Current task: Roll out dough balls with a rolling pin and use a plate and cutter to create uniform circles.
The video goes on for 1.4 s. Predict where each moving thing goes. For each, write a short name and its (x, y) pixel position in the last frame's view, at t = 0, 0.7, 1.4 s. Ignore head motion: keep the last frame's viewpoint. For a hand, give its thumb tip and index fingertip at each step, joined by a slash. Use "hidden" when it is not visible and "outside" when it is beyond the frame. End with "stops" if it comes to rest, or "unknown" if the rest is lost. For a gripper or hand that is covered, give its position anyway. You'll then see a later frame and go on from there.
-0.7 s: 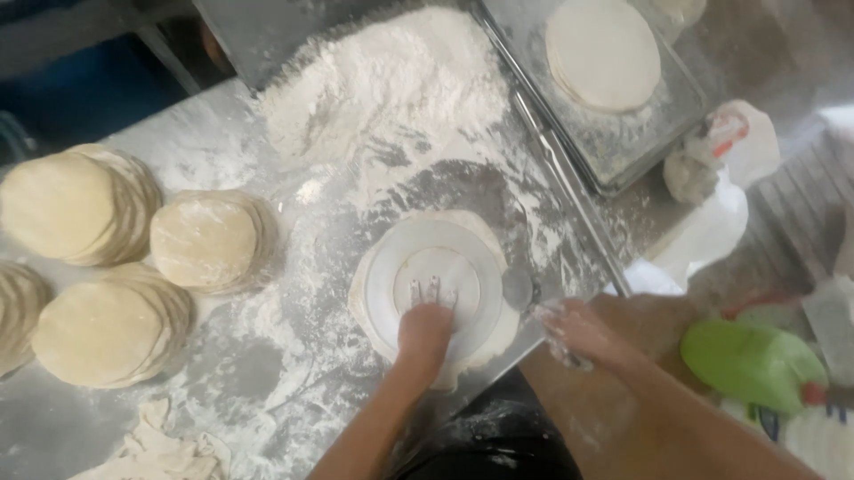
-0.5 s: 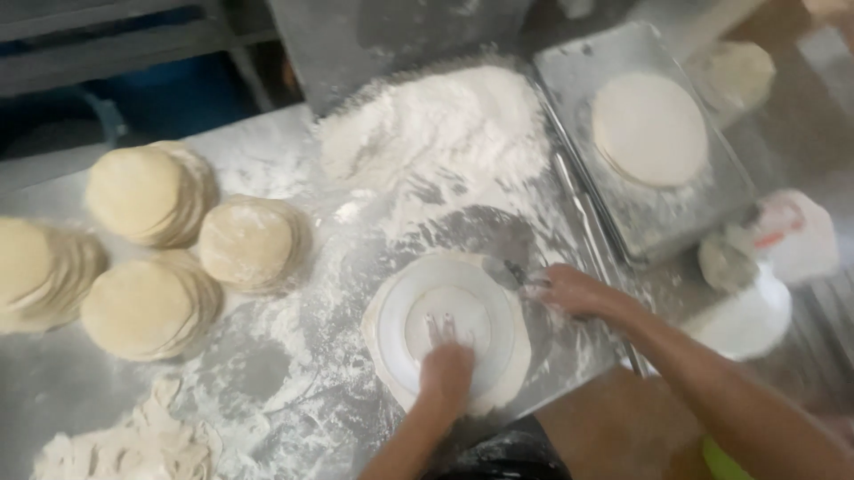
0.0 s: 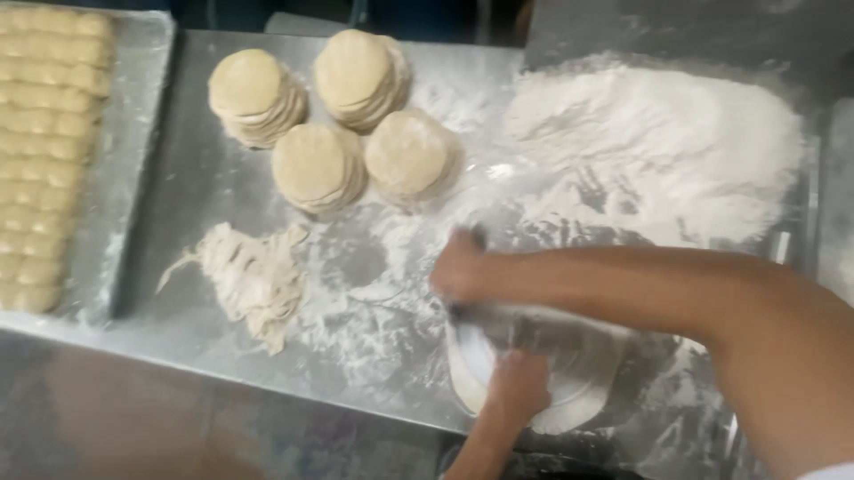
pizza cutter wheel: (462, 291) (346, 308) (346, 308)
outer ring of rolled dough: (567, 417) outside (495, 476)
left hand: (533, 382)/(536, 374) (453, 315)/(449, 309) (411, 367)/(415, 361)
right hand: (459, 291)/(462, 287) (612, 289)/(612, 266) (561, 402)/(561, 398)

